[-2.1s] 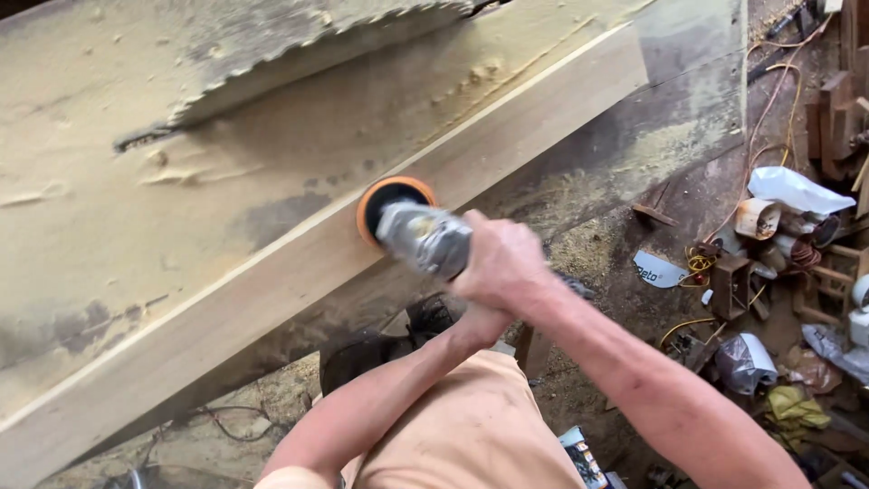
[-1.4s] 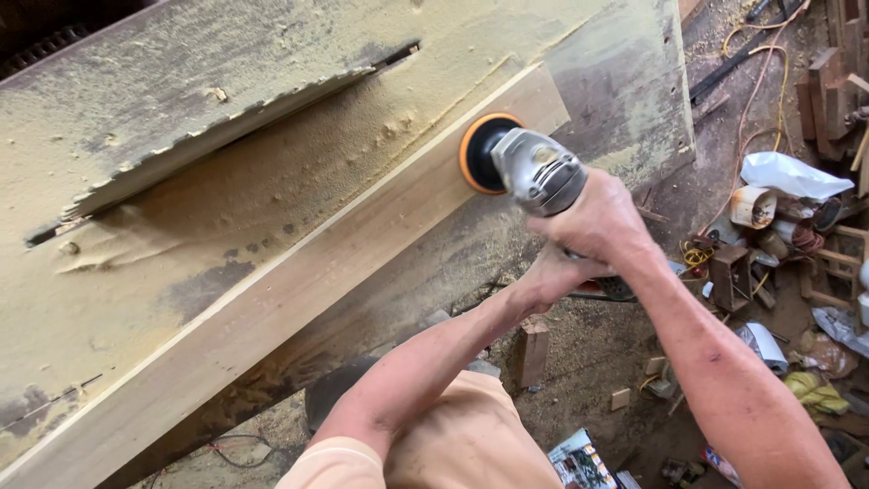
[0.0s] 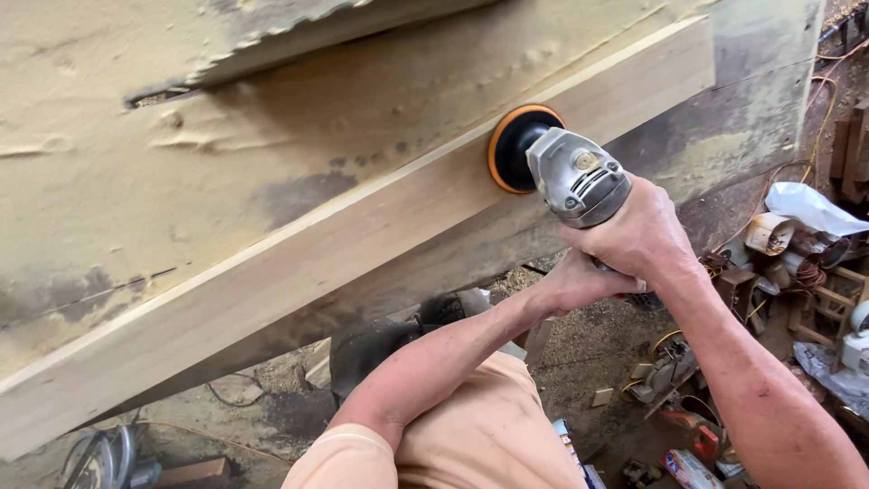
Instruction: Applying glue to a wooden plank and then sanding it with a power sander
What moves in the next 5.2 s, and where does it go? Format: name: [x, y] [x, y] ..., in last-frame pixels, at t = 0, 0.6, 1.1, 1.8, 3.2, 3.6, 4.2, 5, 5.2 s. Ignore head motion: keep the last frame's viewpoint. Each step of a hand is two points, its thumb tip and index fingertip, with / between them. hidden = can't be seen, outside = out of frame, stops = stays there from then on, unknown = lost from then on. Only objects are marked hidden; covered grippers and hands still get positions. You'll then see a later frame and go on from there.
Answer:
grey power sander with orange-rimmed disc: [576, 182] [392, 255] [183, 350] [64, 409] [83, 373] outside [302, 277] [711, 67] [738, 73]
left hand: [647, 285]/[635, 253] [480, 344]/[488, 314] [314, 387]/[305, 366] [228, 419]/[247, 379] [171, 443]/[214, 364] [87, 465]/[137, 381] [411, 371]/[429, 313] [778, 182]/[730, 178] [775, 201]/[759, 192]
right hand: [556, 234]/[585, 204] [371, 326]/[402, 288] [150, 439]/[166, 386] outside/[41, 434] [73, 460]/[82, 414] outside [283, 344]/[316, 300] [670, 121]/[690, 107] [703, 125]/[716, 117]

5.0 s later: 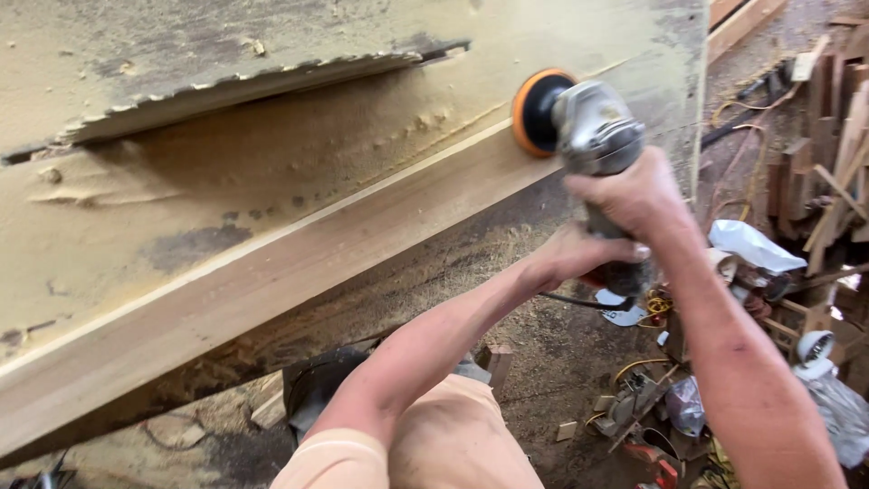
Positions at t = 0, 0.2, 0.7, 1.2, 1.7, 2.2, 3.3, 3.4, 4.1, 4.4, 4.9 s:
grey power sander with orange-rimmed disc: [596, 140] [621, 146] [481, 233] [323, 293] [396, 261] [574, 185] [515, 222] [479, 227] [36, 413] outside outside
left hand: [654, 249]/[627, 238] [657, 265]/[651, 254] [548, 332]/[549, 311] [430, 377]/[439, 338] [496, 361]/[498, 324] [628, 288]/[614, 262] [551, 335]/[562, 321] [507, 352]/[528, 327] [169, 454]/[165, 419] [77, 488]/[115, 418] outside/[150, 443]
right hand: [562, 188]/[582, 174] [594, 191]/[608, 183] [472, 285]/[491, 273] [299, 361]/[330, 311] [376, 320]/[408, 280] [547, 234]/[566, 220] unknown

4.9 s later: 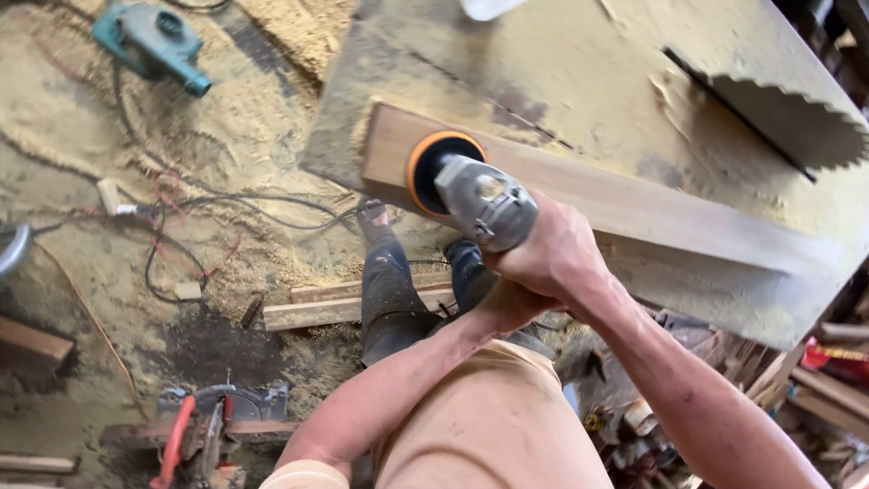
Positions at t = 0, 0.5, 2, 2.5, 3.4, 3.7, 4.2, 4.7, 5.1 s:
grey power sander with orange-rimmed disc: [483, 204] [687, 256] [469, 171] [679, 238] [429, 187] [594, 242] [736, 278] [842, 296] [801, 268]
left hand: [595, 307]/[589, 281] [682, 354]/[660, 343] [579, 308]/[572, 282] [685, 346]/[663, 314] [568, 332]/[560, 303] [651, 365]/[629, 339] [757, 372]/[722, 354] [848, 364]/[806, 359] [828, 341]/[777, 342]
right hand: [474, 253]/[503, 219] [646, 281]/[658, 276] [469, 221]/[501, 194] [642, 262]/[658, 257] [470, 246]/[484, 216] [591, 283]/[609, 268] [710, 301]/[718, 298] [783, 307]/[789, 301] [764, 289]/[769, 290]

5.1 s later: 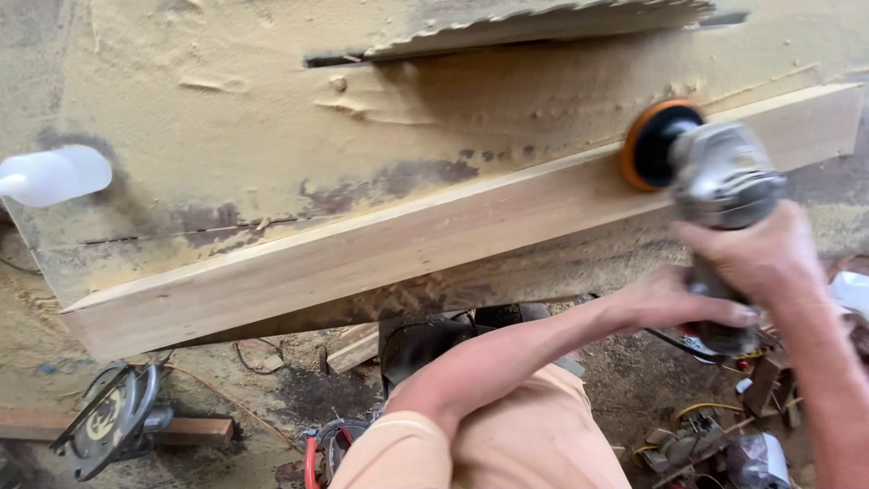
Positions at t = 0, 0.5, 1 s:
grey power sander with orange-rimmed disc: [722, 183] [406, 251] [396, 262]
left hand: [744, 314]/[730, 302] [525, 363]/[523, 320] [573, 396]/[576, 339]
right hand: [679, 233]/[701, 224] [396, 314]/[435, 286] [428, 317]/[449, 273]

